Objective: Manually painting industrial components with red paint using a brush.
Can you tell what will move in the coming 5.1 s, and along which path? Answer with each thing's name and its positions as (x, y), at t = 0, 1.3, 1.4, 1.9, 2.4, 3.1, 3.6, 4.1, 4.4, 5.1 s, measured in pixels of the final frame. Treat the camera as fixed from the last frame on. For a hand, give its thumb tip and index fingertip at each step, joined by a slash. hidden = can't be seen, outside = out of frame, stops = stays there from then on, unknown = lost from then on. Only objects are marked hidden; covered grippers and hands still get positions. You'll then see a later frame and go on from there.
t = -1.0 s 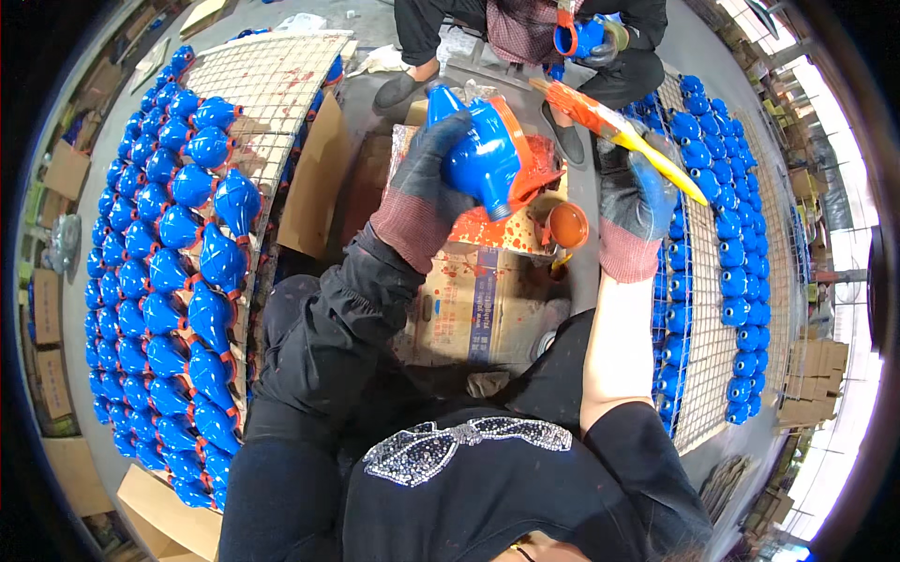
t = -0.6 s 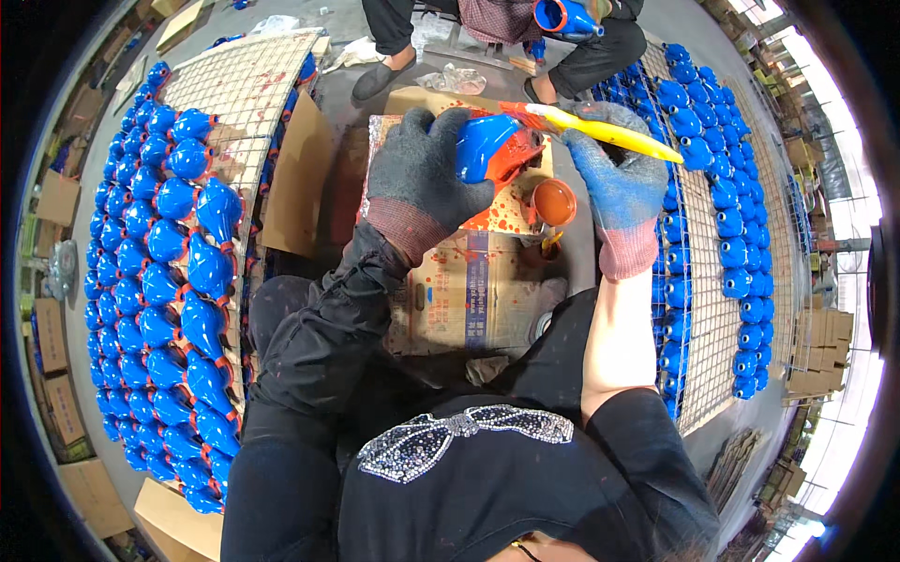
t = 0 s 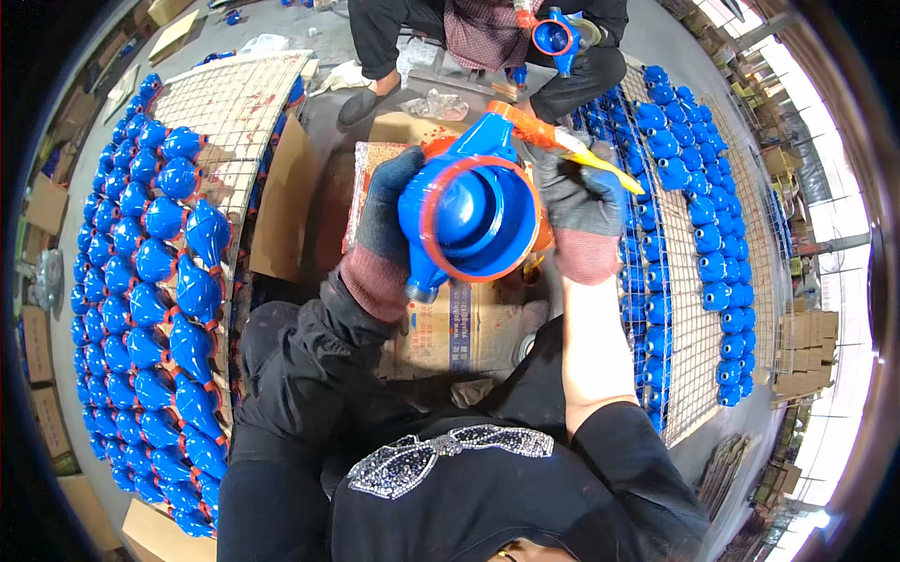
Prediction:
blue metal housing with red rim: (467, 211) (469, 181) (463, 178) (470, 203) (483, 198) (452, 157) (396, 120) (251, 138) (219, 160) (221, 170)
yellow-handled paintbrush: (568, 145) (566, 163) (571, 162) (568, 143) (565, 136) (584, 178) (554, 208) (541, 223) (547, 217) (624, 206)
left hand: (411, 158)/(472, 161) (470, 212)/(457, 146) (473, 208)/(451, 143) (402, 148)/(458, 143) (429, 154)/(472, 143) (463, 154)/(433, 115) (383, 107)/(397, 84) (273, 148)/(237, 128) (238, 165)/(205, 152) (585, 224)/(583, 201)
right hand: (591, 175)/(590, 139) (551, 172)/(558, 150) (555, 175)/(563, 150) (592, 172)/(598, 148) (582, 157)/(583, 129) (561, 184)/(581, 163) (543, 216)/(550, 196) (541, 234)/(542, 214) (547, 231)/(547, 210) (611, 210)/(619, 197)

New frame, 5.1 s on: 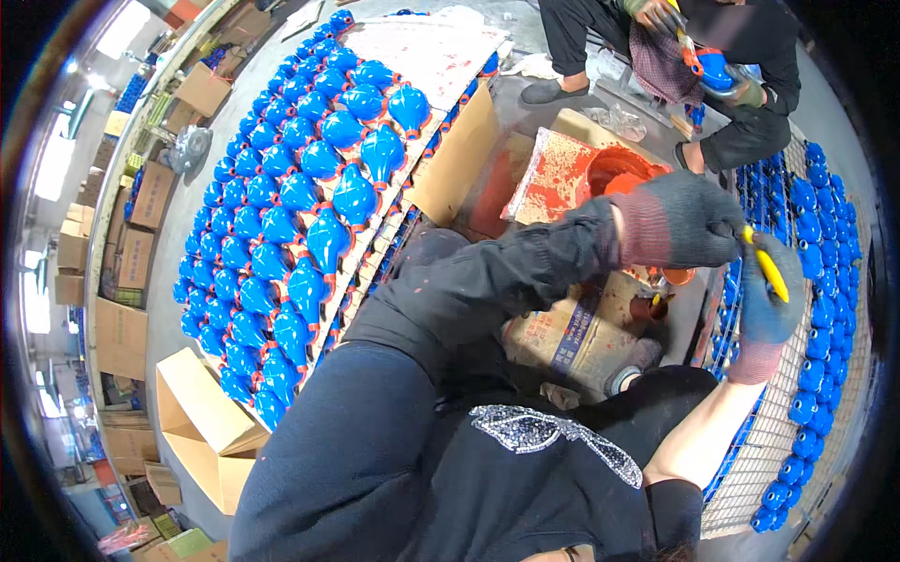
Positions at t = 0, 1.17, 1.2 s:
yellow-handled paintbrush: (757, 253) (751, 228) (733, 219)
left hand: (721, 255)/(724, 235) (660, 329)/(657, 322) (649, 336)/(647, 330)
right hand: (746, 256)/(755, 244) (740, 249)/(739, 231) (721, 239)/(719, 219)

